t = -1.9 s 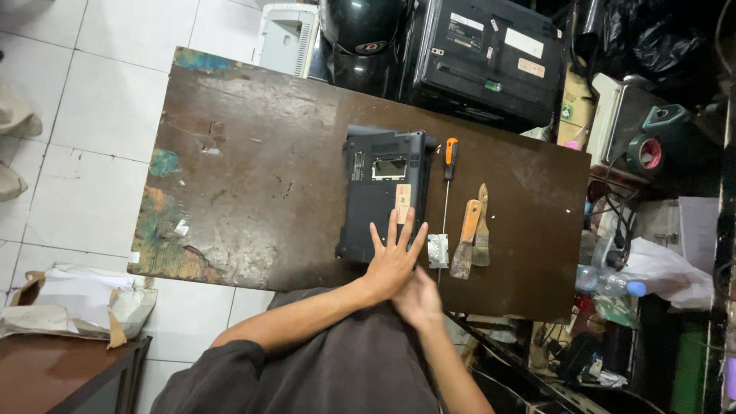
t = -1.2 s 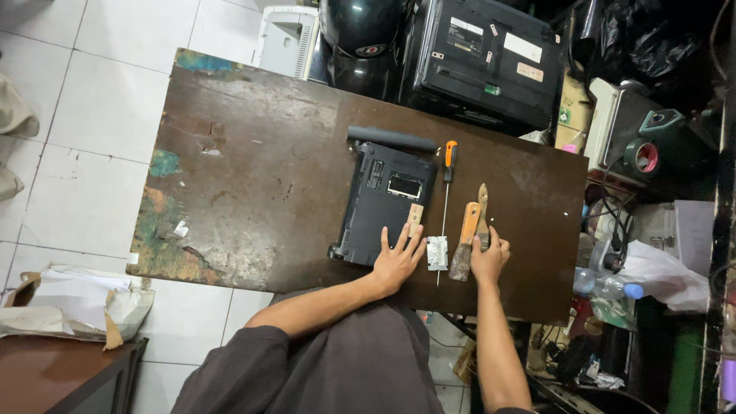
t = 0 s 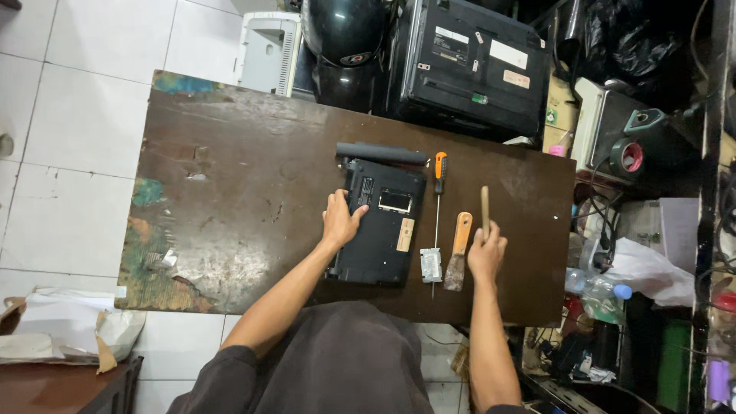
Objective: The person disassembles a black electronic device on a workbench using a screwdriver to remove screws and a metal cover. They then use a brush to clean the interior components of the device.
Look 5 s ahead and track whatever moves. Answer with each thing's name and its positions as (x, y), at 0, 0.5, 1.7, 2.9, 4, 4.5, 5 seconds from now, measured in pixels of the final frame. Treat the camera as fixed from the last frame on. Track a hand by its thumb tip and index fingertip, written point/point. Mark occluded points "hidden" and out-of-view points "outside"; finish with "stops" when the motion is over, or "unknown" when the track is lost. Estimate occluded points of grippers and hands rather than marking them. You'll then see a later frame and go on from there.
putty scraper with orange wooden handle: (459, 251) (456, 241) (423, 229) (419, 247) (421, 243) stops
left hand: (365, 208)/(348, 196) (354, 218)/(350, 205) (356, 240)/(345, 212) (381, 247)/(389, 244) (402, 258)/(403, 249) (409, 250)/(397, 244) (409, 248)/(399, 243)
right hand: (480, 230)/(490, 222) (450, 241)/(473, 225) (414, 222)/(420, 218) (411, 241)/(430, 229) (405, 247)/(427, 228) (403, 249)/(424, 227) (408, 243)/(424, 227)

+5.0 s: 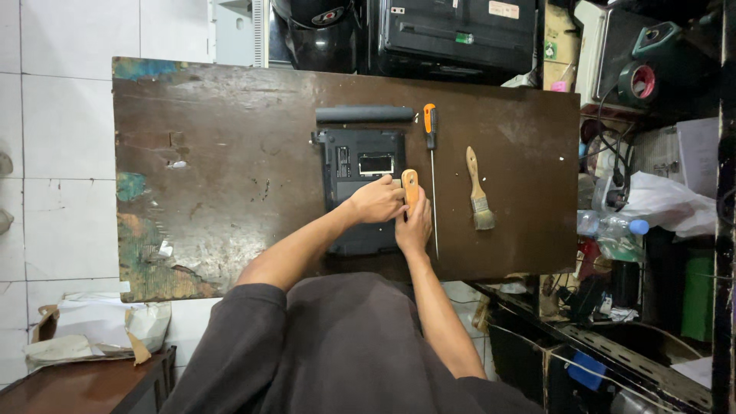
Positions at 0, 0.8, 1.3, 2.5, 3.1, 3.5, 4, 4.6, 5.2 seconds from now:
putty scraper with orange wooden handle: (412, 200) (454, 187) hidden (461, 196) stops
long orange and black screwdriver: (432, 170) (432, 170) (466, 155) (484, 217) (500, 227) (478, 238) (453, 244) (450, 244) (428, 233)
left hand: (405, 210)/(394, 206) (344, 218)/(352, 203) (348, 242)/(351, 230) (372, 238)/(377, 228) (373, 237)/(377, 231) (375, 233)/(379, 231) (464, 263)/(507, 237) (461, 272)/(463, 234) (425, 247)/(415, 219)
right hand: (403, 205)/(418, 187) (430, 186)/(441, 176) (459, 163)/(454, 172) (469, 216)/(447, 227) (495, 221)/(470, 232) (465, 234)/(440, 240) (432, 237)/(423, 239) (478, 287)/(466, 211) (454, 251)/(455, 235)

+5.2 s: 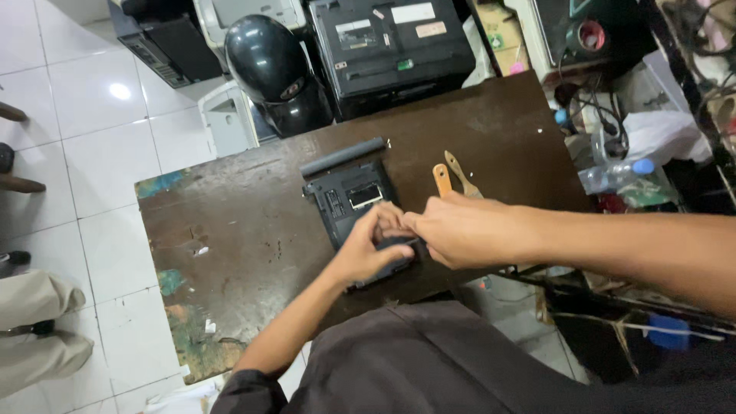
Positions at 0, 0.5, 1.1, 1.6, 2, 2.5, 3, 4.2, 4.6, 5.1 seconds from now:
long orange and black screwdriver: (406, 238) (403, 244) (423, 248) (408, 250) (411, 244) (411, 242) (412, 246) (410, 239) (413, 238) (411, 233)
left hand: (412, 251)/(395, 230) (420, 250)/(418, 253) (432, 259)/(431, 241) (427, 267)/(425, 257) (432, 252)/(433, 234) (424, 258)/(428, 242) (421, 262)/(425, 241) (417, 256)/(413, 234) (409, 244)/(416, 221) (407, 246)/(420, 225)
right hand: (430, 245)/(429, 231) (426, 254)/(423, 255) (425, 266)/(428, 243) (431, 268)/(426, 277) (415, 249)/(432, 228) (422, 281)/(422, 244) (449, 258)/(438, 265) (397, 253)/(379, 208) (428, 247)/(414, 229) (430, 244)/(419, 235)

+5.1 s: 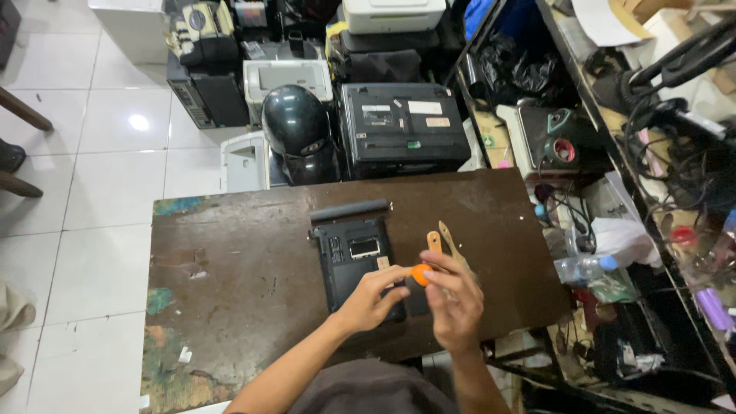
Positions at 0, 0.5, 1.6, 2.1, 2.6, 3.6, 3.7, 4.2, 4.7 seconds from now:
long orange and black screwdriver: (414, 276) (420, 279) (409, 281) (412, 277) (411, 278) (410, 285) (413, 286) (412, 280) (417, 292)
left hand: (408, 289)/(421, 273) (417, 297)/(414, 283) (406, 296)/(417, 275) (405, 294)/(411, 274) (399, 290)/(407, 289) (398, 296)/(398, 299) (399, 298)/(395, 301) (398, 300)/(394, 297) (397, 302)/(402, 304)
right hand: (432, 285)/(423, 276) (418, 286)/(438, 282) (433, 286)/(432, 279) (412, 289)/(436, 264) (410, 289)/(418, 269) (392, 295)/(395, 286) (395, 296)/(402, 290) (414, 301)/(446, 253) (409, 293)/(435, 273)

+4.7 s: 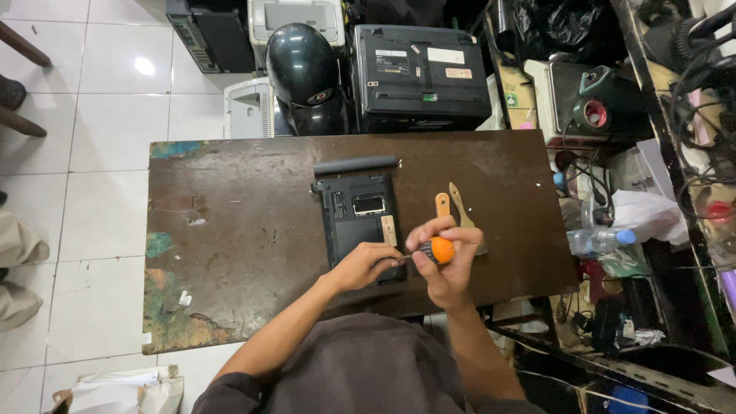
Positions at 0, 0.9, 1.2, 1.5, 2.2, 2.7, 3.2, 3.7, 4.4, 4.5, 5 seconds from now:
long orange and black screwdriver: (422, 252) (415, 240) (420, 241) (433, 243) (452, 233) (482, 239) (488, 246) (489, 250) (489, 248) (492, 243) (415, 232)
left hand: (399, 261)/(404, 263) (404, 257)/(397, 255) (409, 261)/(394, 254) (407, 263)/(398, 254) (375, 265)/(381, 246) (374, 267)/(380, 257) (374, 268)/(379, 261) (376, 263)/(378, 262) (377, 264)/(380, 261) (379, 266)/(379, 264) (387, 251)/(390, 248)
right hand: (414, 251)/(443, 232) (431, 244)/(420, 218) (411, 239)/(434, 209) (405, 247)/(404, 237) (416, 250)/(411, 245) (439, 250)/(438, 248) (444, 254)/(442, 251) (445, 258)/(443, 255) (445, 257)/(444, 254) (449, 257)/(448, 253) (416, 253)/(415, 251)

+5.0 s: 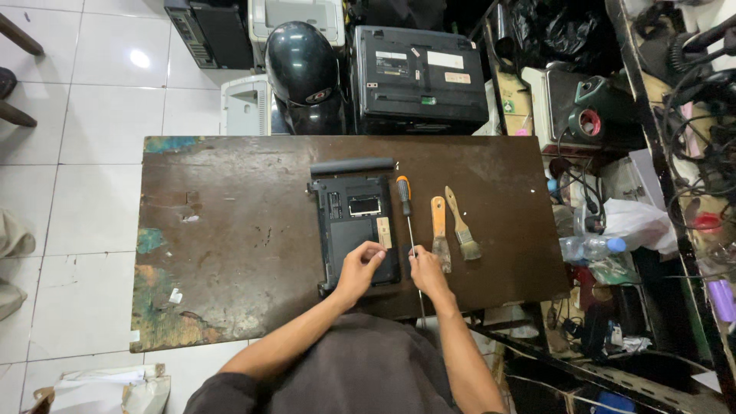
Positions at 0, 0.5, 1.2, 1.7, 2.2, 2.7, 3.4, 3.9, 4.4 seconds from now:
long orange and black screwdriver: (411, 236) (403, 232) (377, 187) stops
tiny screw: hidden hidden (386, 269) (394, 242) (375, 257) (383, 253) (384, 251) (389, 255) hidden
left hand: (383, 254)/(385, 251) (383, 270)/(375, 250) (380, 269)/(384, 257) (354, 230)/(381, 204) (338, 201)/(398, 180) (344, 200)/(403, 177) (346, 195)/(407, 175) (367, 201)/(419, 188) (376, 233)/(383, 213)
right hand: (411, 257)/(410, 254) (406, 245)/(409, 235) (387, 268)/(390, 269) (396, 238)/(389, 245) (396, 258)/(392, 244) (397, 271)/(391, 251) (408, 275)/(407, 254) (402, 268)/(401, 251) (374, 251)/(373, 247)

